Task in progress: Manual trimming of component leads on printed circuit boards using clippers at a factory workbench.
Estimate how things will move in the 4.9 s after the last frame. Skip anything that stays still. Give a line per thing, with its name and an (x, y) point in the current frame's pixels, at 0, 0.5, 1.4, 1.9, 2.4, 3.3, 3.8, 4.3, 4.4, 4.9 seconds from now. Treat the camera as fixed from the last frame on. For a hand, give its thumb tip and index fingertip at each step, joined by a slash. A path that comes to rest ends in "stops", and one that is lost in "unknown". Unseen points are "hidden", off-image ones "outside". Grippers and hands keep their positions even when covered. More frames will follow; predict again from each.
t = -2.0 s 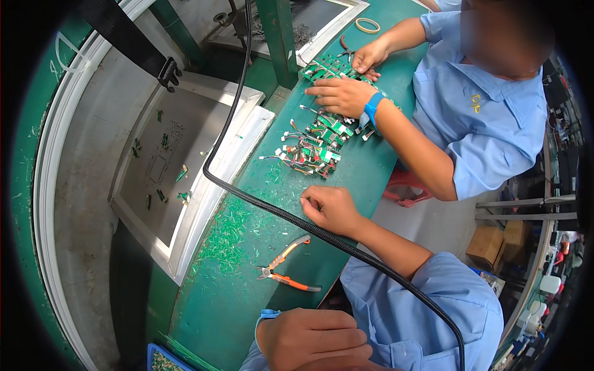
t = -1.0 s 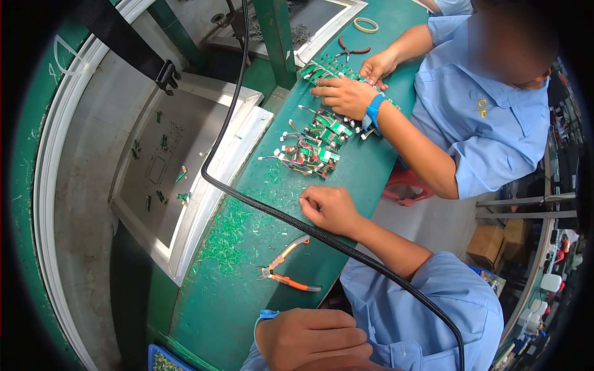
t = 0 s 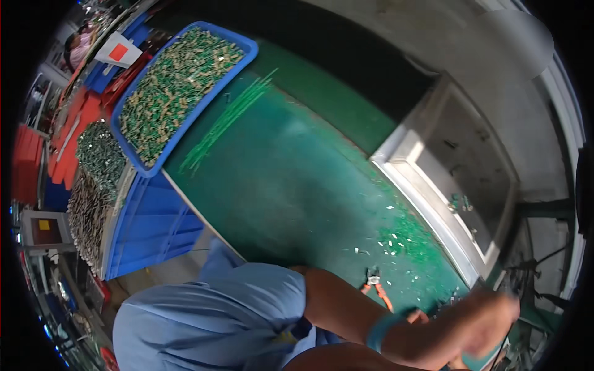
large green circuit board panel with wires: (467, 327) (467, 327) (467, 327) (467, 327) (467, 327) (467, 310) (369, 226) (311, 220) (310, 218) (296, 209)
left hand: (490, 323)/(452, 342) outside outside outside outside (470, 324)/(475, 313) (356, 210)/(376, 212) (296, 206)/(333, 198) (288, 203)/(323, 196) (286, 202)/(329, 183)
right hand: (416, 312)/(413, 310) (466, 324)/(465, 323) (488, 319)/(485, 327) (480, 330)/(480, 332) (465, 336)/(463, 337) (469, 328)/(465, 320) (443, 277)/(456, 253) (326, 260)/(318, 237) (323, 262)/(315, 236) (316, 255)/(320, 239)

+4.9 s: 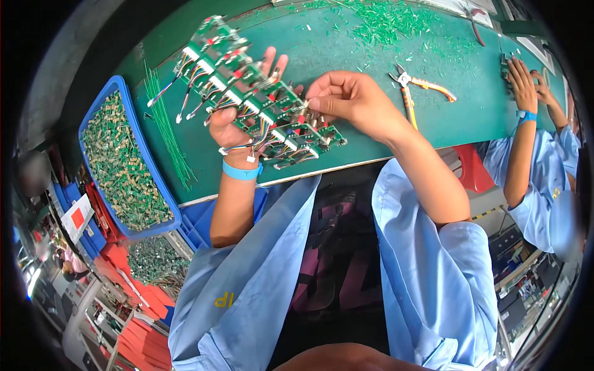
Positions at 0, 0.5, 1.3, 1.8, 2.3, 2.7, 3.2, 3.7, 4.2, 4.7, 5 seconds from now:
large green circuit board panel with wires: (252, 100) (260, 96) (235, 118) (223, 178) (222, 145) (262, 89) (255, 95) (274, 84) (295, 91) (301, 97) (301, 97)
small green circuit board with wire lead: hidden hidden (278, 101) (275, 118) (354, 43) (511, 83) (502, 64) hidden hidden hidden hidden
red-handled pliers: (475, 19) (475, 19) (475, 19) (475, 19) (475, 19) (475, 19) (475, 19) (484, 19) (479, 3) outside (322, 26)
left hand: (238, 106)/(253, 54) (235, 97)/(243, 73) (222, 141)/(219, 80) (202, 146)/(195, 143) (198, 140)/(200, 108) (240, 78)/(245, 72) (228, 101)/(218, 105) (278, 105)/(254, 59) (306, 117)/(294, 68) (311, 83)/(306, 43) (307, 62)/(301, 39)
right hand: (316, 112)/(304, 96) (310, 88)/(309, 74) (294, 84)/(302, 74) (295, 110)/(300, 100) (398, 54)/(405, 46) (510, 97)/(511, 96) (510, 82)/(507, 77) (491, 39)/(494, 31) (505, 19)/(500, 22) (450, 12)/(449, 34) (361, 28)/(383, 44)

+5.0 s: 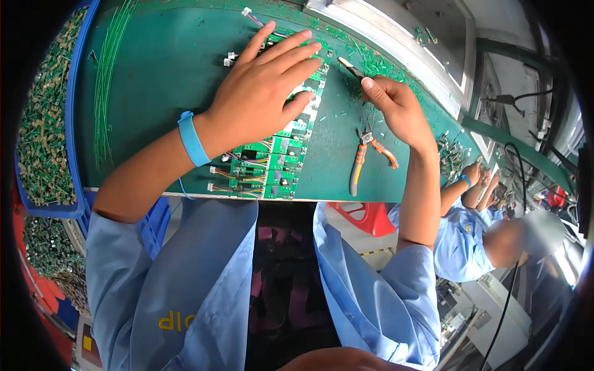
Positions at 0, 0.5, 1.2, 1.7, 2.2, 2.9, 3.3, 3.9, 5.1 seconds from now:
red-handled pliers: (362, 77) (344, 70) (415, 48) (441, 57) (443, 58) (331, 105) (308, 106) (346, 103) (324, 139)
left hand: (307, 91)/(317, 65) (307, 93)/(318, 61) (314, 92)/(323, 63) (311, 91)/(315, 73) (309, 92)/(311, 80) (308, 87)/(302, 95) (309, 88)/(301, 96) (313, 86)/(307, 92) (297, 112)/(311, 85)
right hand: (365, 83)/(372, 104) (358, 80)/(375, 103) (412, 57)/(420, 78) (445, 63)/(451, 73) (450, 67)/(451, 81) (354, 114)/(370, 132) (352, 111)/(379, 128) (384, 106)/(400, 124) (346, 142)/(359, 159)

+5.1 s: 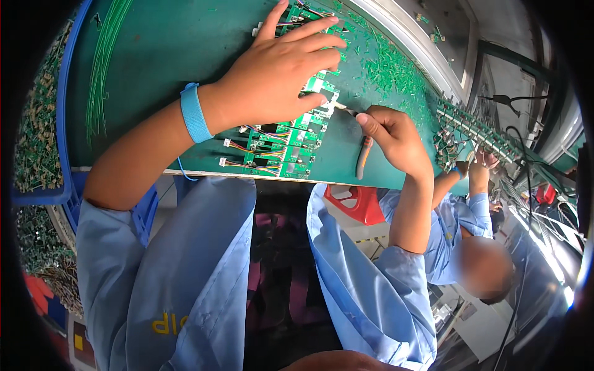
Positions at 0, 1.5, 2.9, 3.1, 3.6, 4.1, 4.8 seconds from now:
red-handled pliers: (355, 114) (353, 147) (432, 47) (423, 39) (344, 173) (332, 181) (443, 62)
left hand: (314, 89)/(331, 63) (284, 160)/(302, 119) (295, 162)/(308, 135) (293, 162)/(302, 142) (293, 163)/(302, 156) (294, 160)/(300, 157) (295, 165)/(303, 157)
right hand: (357, 124)/(368, 141) (342, 139)/(350, 154) (431, 48)/(419, 64) (422, 37)/(427, 48) (346, 170)/(355, 178) (336, 179)/(348, 188) (436, 60)/(439, 71)

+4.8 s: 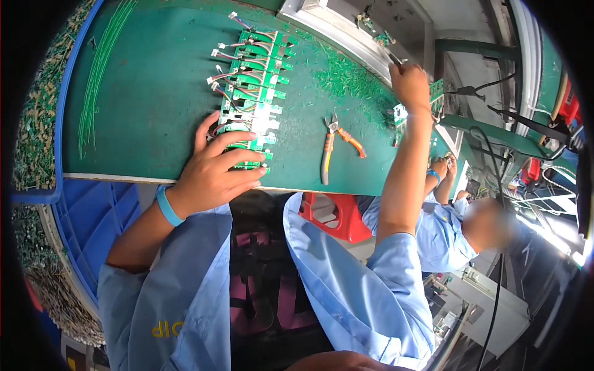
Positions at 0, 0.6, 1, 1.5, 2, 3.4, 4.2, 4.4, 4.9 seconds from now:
red-handled pliers: (395, 61) (291, 140) stops
orange-handled clippers: (337, 138) (337, 138) (352, 124) (324, 67) (348, 74) (310, 122) (304, 160) (301, 159) (334, 152)
left hand: (256, 178)/(262, 169) (251, 177)/(257, 167) (265, 80)/(273, 66) (271, 82)/(278, 67) (270, 79)/(277, 67) (270, 96)/(287, 60) (254, 170)/(273, 134) (252, 173)/(266, 138) (252, 169)/(259, 148)
right hand: (391, 62)/(397, 73) (334, 156)/(348, 146) (347, 145)/(359, 121) (341, 84)/(344, 55) (349, 106)/(359, 83) (336, 138)/(335, 108) (325, 175)/(327, 145) (323, 171)/(323, 142) (339, 173)/(350, 149)

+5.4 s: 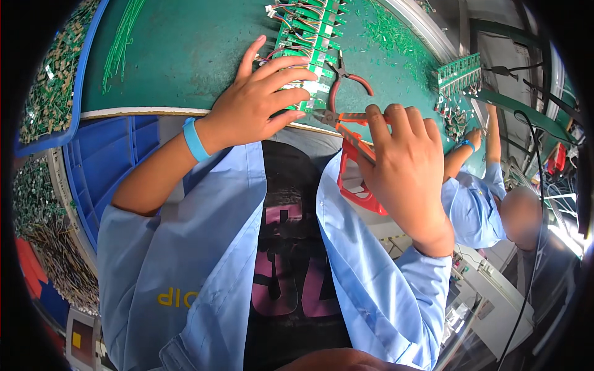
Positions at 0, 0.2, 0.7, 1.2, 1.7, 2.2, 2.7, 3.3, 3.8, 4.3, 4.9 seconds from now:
large green circuit board panel with wires: (304, 46) (304, 46) (304, 46) (304, 46) (304, 46) (304, 46) (304, 46) (304, 46) (304, 46) (304, 46) (208, 36)
orange-handled clippers: (348, 125) (347, 125) (418, 90) (364, 45) (366, 39) (367, 38) (367, 36) (361, 66) (344, 127) (396, 99) (417, 97)
left hand: (298, 111)/(299, 102) (298, 112)/(300, 103) (296, 109)/(308, 95) (326, 33)/(336, 17) (326, 35)/(334, 17) (328, 36)/(337, 19) (331, 36)/(338, 19) (332, 37)/(337, 18) (329, 65)/(348, 28) (330, 26)/(346, 2) (154, 20)/(142, 39)
right hand: (367, 140)/(375, 113) (363, 139)/(372, 119) (413, 99)/(423, 97) (347, 55)/(331, 60) (353, 51)/(335, 63) (358, 51)/(338, 65) (353, 51)/(337, 64) (350, 88)/(333, 88) (332, 151)/(316, 138) (374, 119)/(397, 107) (328, 67)/(338, 49)

